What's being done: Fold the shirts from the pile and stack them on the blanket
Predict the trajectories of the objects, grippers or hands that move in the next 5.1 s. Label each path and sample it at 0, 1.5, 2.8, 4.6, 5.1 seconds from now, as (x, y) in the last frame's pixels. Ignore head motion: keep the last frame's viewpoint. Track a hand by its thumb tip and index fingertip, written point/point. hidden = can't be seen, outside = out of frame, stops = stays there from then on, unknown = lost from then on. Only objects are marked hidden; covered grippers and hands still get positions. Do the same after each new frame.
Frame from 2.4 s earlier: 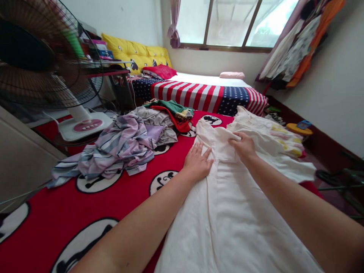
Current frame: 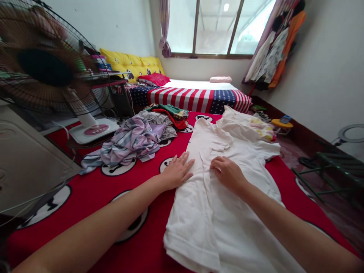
white T-shirt with blue lettering: (223, 182) (230, 180) (222, 174) (212, 171) (211, 170)
left hand: (193, 173)/(195, 162) (181, 229)/(185, 229) (215, 156)/(213, 146) (207, 138)/(208, 137) (207, 137)/(206, 132)
right hand: (214, 169)/(208, 170) (219, 214)/(214, 218) (222, 130)/(226, 126) (201, 254)/(204, 242) (231, 142)/(230, 143)

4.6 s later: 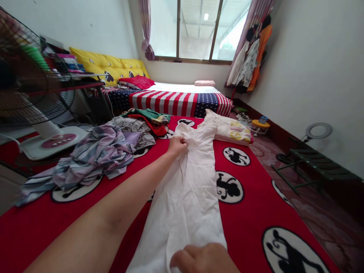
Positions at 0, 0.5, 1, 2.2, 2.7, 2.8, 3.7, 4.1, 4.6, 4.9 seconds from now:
white T-shirt with blue lettering: (191, 182) (190, 181) (195, 174) (194, 174) (194, 175) (195, 176) (188, 189) (187, 193) (185, 202) (189, 189)
left hand: (186, 144)/(187, 143) (186, 144)/(186, 138) (185, 149)/(188, 151) (185, 147)/(185, 151) (189, 149)/(192, 146) (191, 151)/(194, 147) (184, 165)/(189, 152) (137, 230)/(159, 218) outside unknown
right hand: outside (209, 148)/(209, 149) (191, 135)/(189, 131) (189, 134)/(185, 134) (197, 136)/(194, 132) (199, 137)/(198, 131) (229, 237)/(210, 227) (224, 266)/(203, 258) outside unknown

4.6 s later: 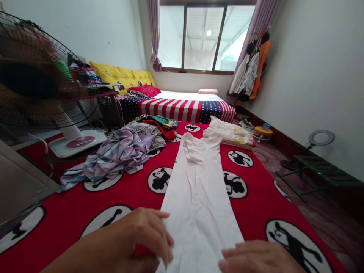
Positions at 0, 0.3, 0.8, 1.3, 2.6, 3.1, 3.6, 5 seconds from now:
white T-shirt with blue lettering: (199, 190) (200, 183) (202, 177) (199, 174) (200, 175) (202, 180) stops

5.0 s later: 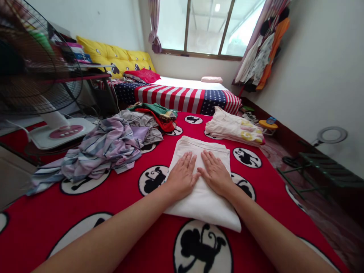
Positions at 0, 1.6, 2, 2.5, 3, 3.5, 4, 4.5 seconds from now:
white T-shirt with blue lettering: (202, 180) (200, 178) (198, 175) (196, 130) (216, 164) (212, 171) stops
left hand: (200, 173)/(197, 157) (177, 158)/(177, 150) (173, 157)/(178, 154) (155, 140)/(161, 139) (138, 141)/(149, 139) (216, 159)/(225, 151) (219, 164)/(215, 153) (256, 207)/(254, 185)
right hand: (199, 167)/(200, 153) (222, 164)/(225, 156) (194, 217)/(184, 197) (204, 108)/(199, 115) (252, 151)/(242, 155) (226, 145)/(222, 141) (232, 172)/(238, 162) (246, 154)/(247, 160)

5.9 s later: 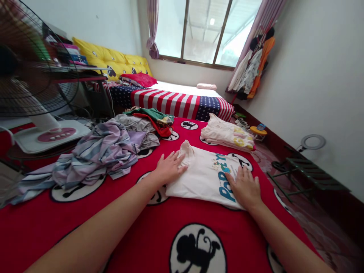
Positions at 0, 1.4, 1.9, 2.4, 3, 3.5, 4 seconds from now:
white T-shirt with blue lettering: (206, 174) (207, 174) (205, 140) (232, 104) (227, 133) (231, 134) (231, 134)
lilac and grey striped shirt: (91, 155) (91, 155) (91, 155) (91, 155) (91, 155) (91, 155) (98, 152)
left hand: (188, 167)/(185, 156) (181, 154)/(181, 150) (175, 148)/(176, 145) (178, 151)/(178, 147) (179, 152)/(181, 150) (175, 150)/(178, 147) (142, 144)/(129, 128)
right hand: (227, 173)/(240, 167) (233, 175)/(240, 172) (220, 118)/(221, 112) (248, 98)/(250, 93) (224, 132)/(226, 130) (186, 184)/(183, 172) (189, 181)/(184, 176)

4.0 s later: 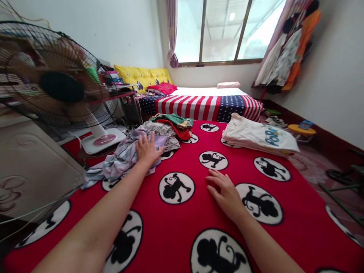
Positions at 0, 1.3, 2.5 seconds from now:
lilac and grey striped shirt: (131, 154) (195, 178) (195, 212)
left hand: (164, 147)/(153, 134) (177, 172)/(174, 173) (203, 250)/(189, 236)
right hand: (209, 185)/(204, 179) (237, 171)/(238, 167) (257, 164)/(258, 167)

